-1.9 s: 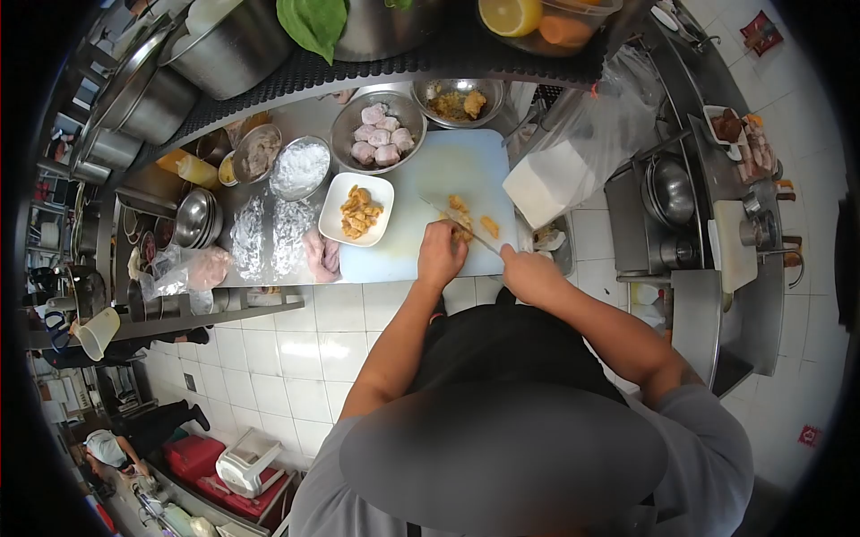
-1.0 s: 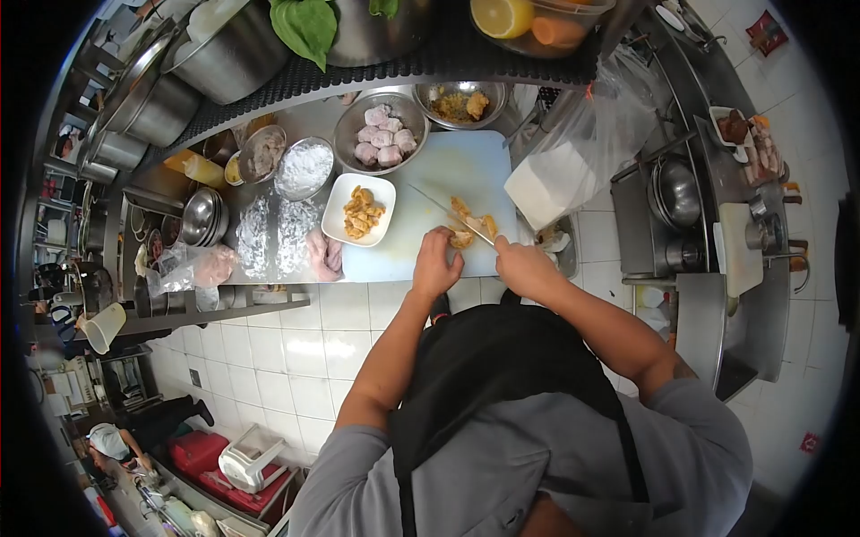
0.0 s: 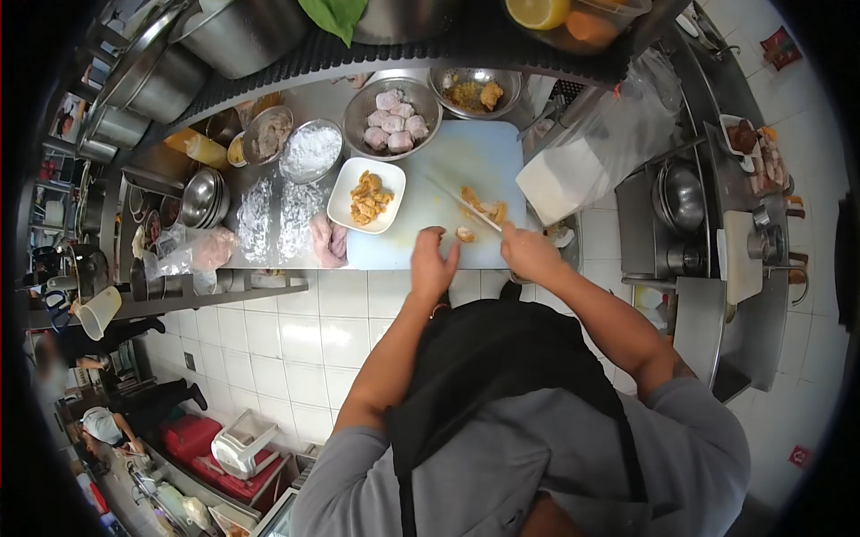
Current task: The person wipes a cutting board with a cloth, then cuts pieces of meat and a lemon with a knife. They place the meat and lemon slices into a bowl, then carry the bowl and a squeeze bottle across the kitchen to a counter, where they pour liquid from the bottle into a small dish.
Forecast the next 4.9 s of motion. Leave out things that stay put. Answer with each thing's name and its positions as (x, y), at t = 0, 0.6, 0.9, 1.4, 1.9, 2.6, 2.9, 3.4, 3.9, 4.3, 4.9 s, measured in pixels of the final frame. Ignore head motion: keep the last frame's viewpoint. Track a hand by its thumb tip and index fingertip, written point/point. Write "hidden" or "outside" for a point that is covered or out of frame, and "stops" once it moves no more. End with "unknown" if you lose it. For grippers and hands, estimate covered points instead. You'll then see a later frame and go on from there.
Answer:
knife with orange handle: (484, 219) (490, 232) (510, 229) (507, 240) (476, 228) (527, 214) (535, 226) (533, 225) (534, 233) (534, 240) (556, 255)
golden-brown piece of meat: (476, 217) (476, 217) (476, 217) (481, 203) (434, 177) (374, 197) (374, 197) hidden hidden hidden hidden
golden-brown piece of meat: (490, 94) (490, 94) (490, 94) (490, 94) (490, 94) (490, 94) (490, 94) (490, 94) (490, 94) (488, 118) (481, 169)
left hand: (455, 243)/(443, 231) (314, 247)/(309, 245) (365, 252)/(354, 241) (495, 202)/(472, 183) (434, 172)/(428, 165) (464, 218)/(463, 204) (471, 214)/(468, 211) (381, 205)/(368, 185) (310, 233)/(295, 227) (336, 211)/(319, 204) (490, 93)/(492, 80)
right hand: (508, 245)/(512, 240) (518, 260)/(526, 256) (531, 259)/(539, 253) (514, 264)/(523, 257) (480, 250)/(489, 240) (534, 244)/(544, 235) (543, 260)/(552, 250) (543, 259)/(554, 251) (546, 265)/(556, 255) (547, 271)/(553, 263) (571, 286)/(576, 281)

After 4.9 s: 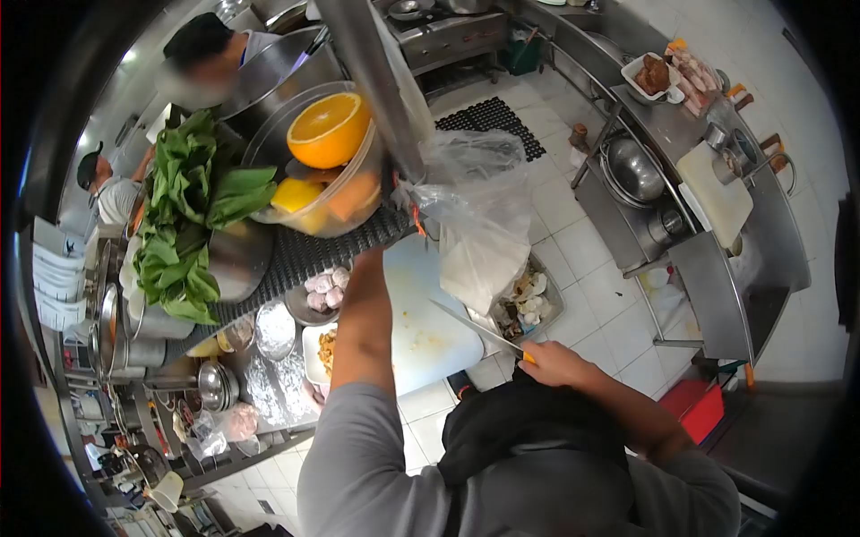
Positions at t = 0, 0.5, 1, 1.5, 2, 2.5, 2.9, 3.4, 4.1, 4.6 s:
knife with orange handle: (500, 341) (451, 338) (438, 355) (426, 343) (429, 357) (420, 348) (421, 338) (427, 356) (425, 349) (430, 362)
golden-brown piece of meat: (402, 301) (412, 348) (416, 345) (413, 345) (415, 350) (413, 352) (410, 353) (411, 349) (417, 343) (419, 341)
left hand: (386, 215)/(382, 201) (414, 360)/(401, 346) (415, 353)/(407, 343) (414, 354)/(407, 345) (414, 354)/(405, 348) (416, 356)/(408, 350) (323, 392)/(313, 390) (416, 360)/(407, 354) (422, 359)/(414, 352) (419, 360)/(413, 356)
right hand: (524, 364)/(531, 353) (486, 357)/(489, 347) (477, 369)/(471, 360) (462, 356)/(459, 350) (465, 372)/(464, 364) (454, 365)/(454, 358) (455, 355)/(457, 345) (462, 371)/(461, 360) (460, 361)/(458, 353) (467, 374)/(464, 366)

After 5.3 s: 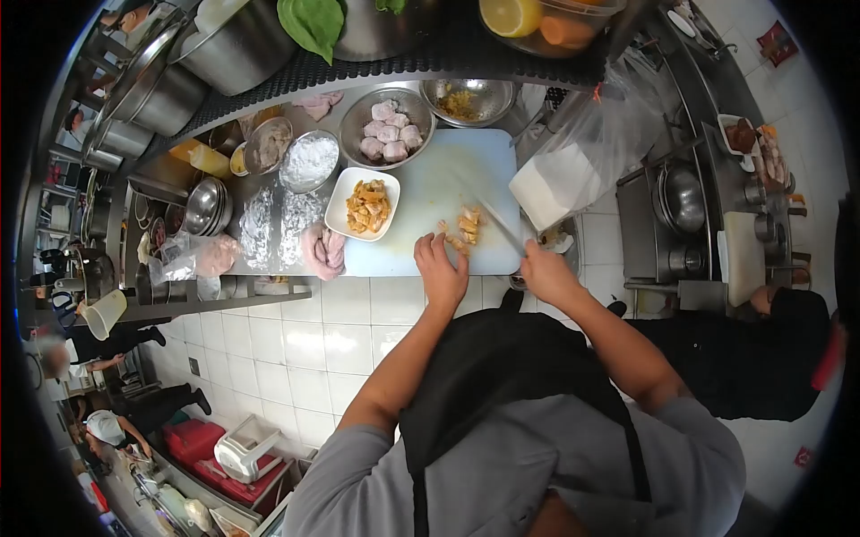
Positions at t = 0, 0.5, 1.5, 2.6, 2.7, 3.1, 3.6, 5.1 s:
knife with orange handle: (507, 234) (499, 247) (493, 234) (528, 258) (530, 261) (517, 256) (518, 256) (639, 301)
pink cloth: (322, 251) (322, 251) (322, 251) (322, 251) (322, 251) (322, 251) (326, 250) (550, 270)
golden-brown piece of meat: (464, 231) (464, 216) (360, 206) hidden hidden hidden hidden hidden
left hand: (461, 252)/(444, 234) (473, 210)/(450, 197) (335, 185)/(340, 179) (458, 210)/(457, 207) (451, 208)/(452, 204) (355, 205)/(357, 195) (319, 249)/(310, 242) (542, 273)/(540, 242)
right hand: (524, 262)/(529, 257) (511, 265)/(519, 259) (503, 263)/(516, 256) (527, 289)/(538, 285) (530, 291)/(540, 290) (521, 282)/(533, 280) (526, 286)/(540, 285) (640, 323)/(641, 317)

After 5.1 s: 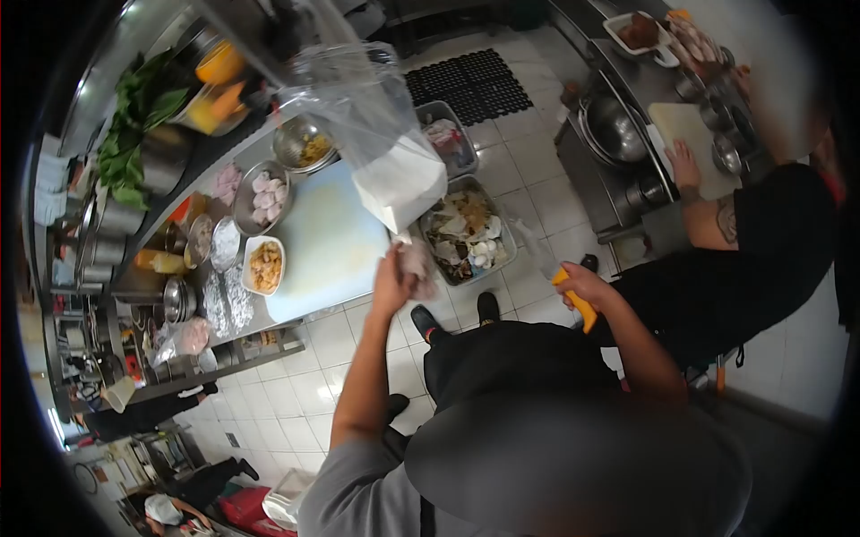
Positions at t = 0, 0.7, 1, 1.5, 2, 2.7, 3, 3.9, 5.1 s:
knife with orange handle: (548, 263) (560, 263) (543, 287) (517, 270) (514, 262) (507, 268) (508, 273) (520, 272) (334, 270)
pink cloth: (415, 268) (512, 232) (495, 271) (318, 350) (254, 307) stops
half lemon: (202, 115) (202, 115) (202, 115) (202, 115) (202, 115) (202, 115) (209, 114) (86, 171) (328, 258)
left hand: (411, 274)/(400, 244) (506, 230)/(504, 215) (491, 265)/(493, 255) (303, 358)/(304, 348) (240, 306)/(235, 304) (213, 124)/(203, 67) (217, 122)/(211, 64) (75, 170)/(109, 103) (329, 263)/(319, 252)
right hand: (558, 287)/(558, 280) (590, 302)/(574, 275) (590, 307)/(562, 289) (556, 284)/(536, 267) (536, 283)/(526, 261) (514, 291)/(509, 266) (516, 296)/(510, 272) (517, 299)/(521, 295) (363, 295)/(364, 290)

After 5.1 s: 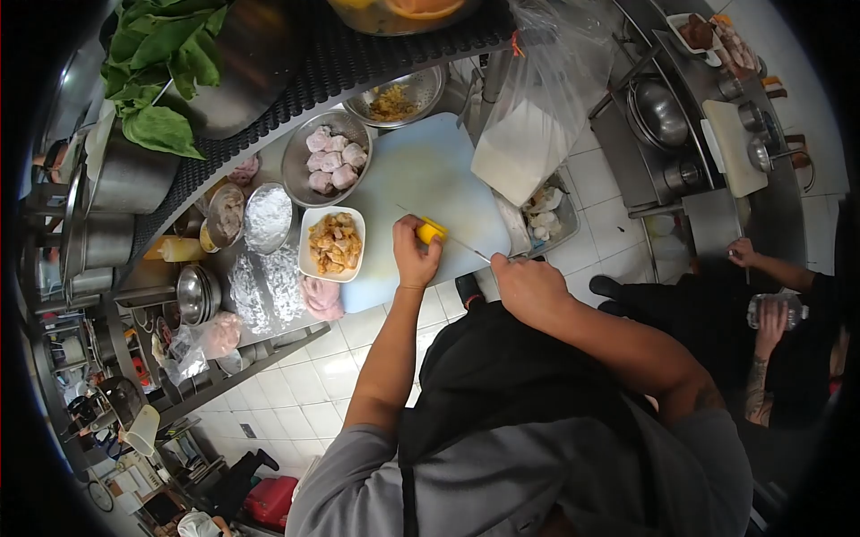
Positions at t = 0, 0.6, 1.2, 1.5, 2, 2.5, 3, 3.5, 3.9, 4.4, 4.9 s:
knife with orange handle: (468, 248) (478, 254) (471, 249) (470, 248) (472, 250) (466, 246) (472, 251) (460, 240) (466, 245) (458, 239) (455, 235)
right hand: (511, 278)/(510, 271) (518, 284)/(519, 277) (515, 279)/(512, 272) (515, 281)/(512, 273) (512, 282)/(511, 276) (507, 280)/(507, 272) (510, 279)/(508, 274) (501, 271)/(498, 266) (501, 277)/(499, 269) (498, 273)/(495, 266) (487, 260)/(487, 255)

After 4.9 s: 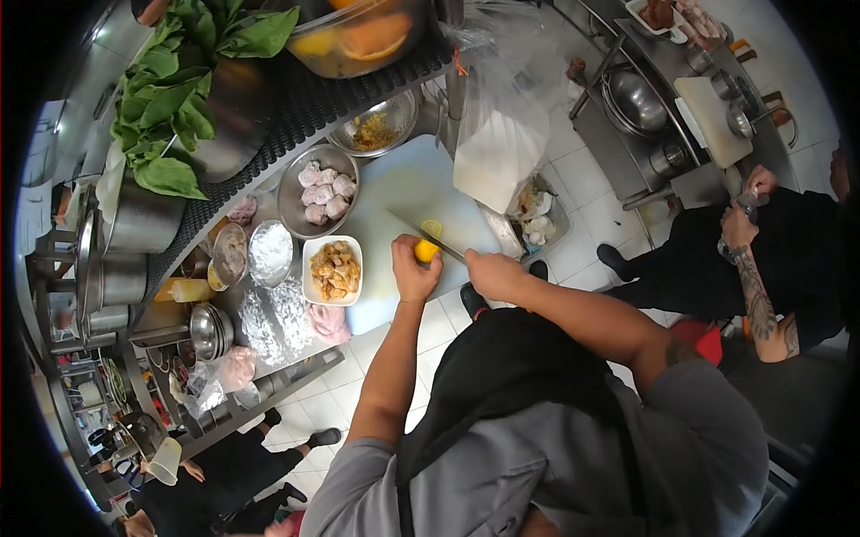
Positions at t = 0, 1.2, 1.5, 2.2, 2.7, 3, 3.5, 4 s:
knife with orange handle: (445, 248) (527, 277) (539, 290) (455, 262) (455, 260) (465, 267) (454, 260) hidden
right hand: (478, 268)/(478, 264) (553, 301)/(560, 297) (570, 314)/(577, 310) (489, 286)/(490, 280) (494, 287)/(495, 283) (499, 294)/(499, 289) (493, 288)/(491, 283) unknown

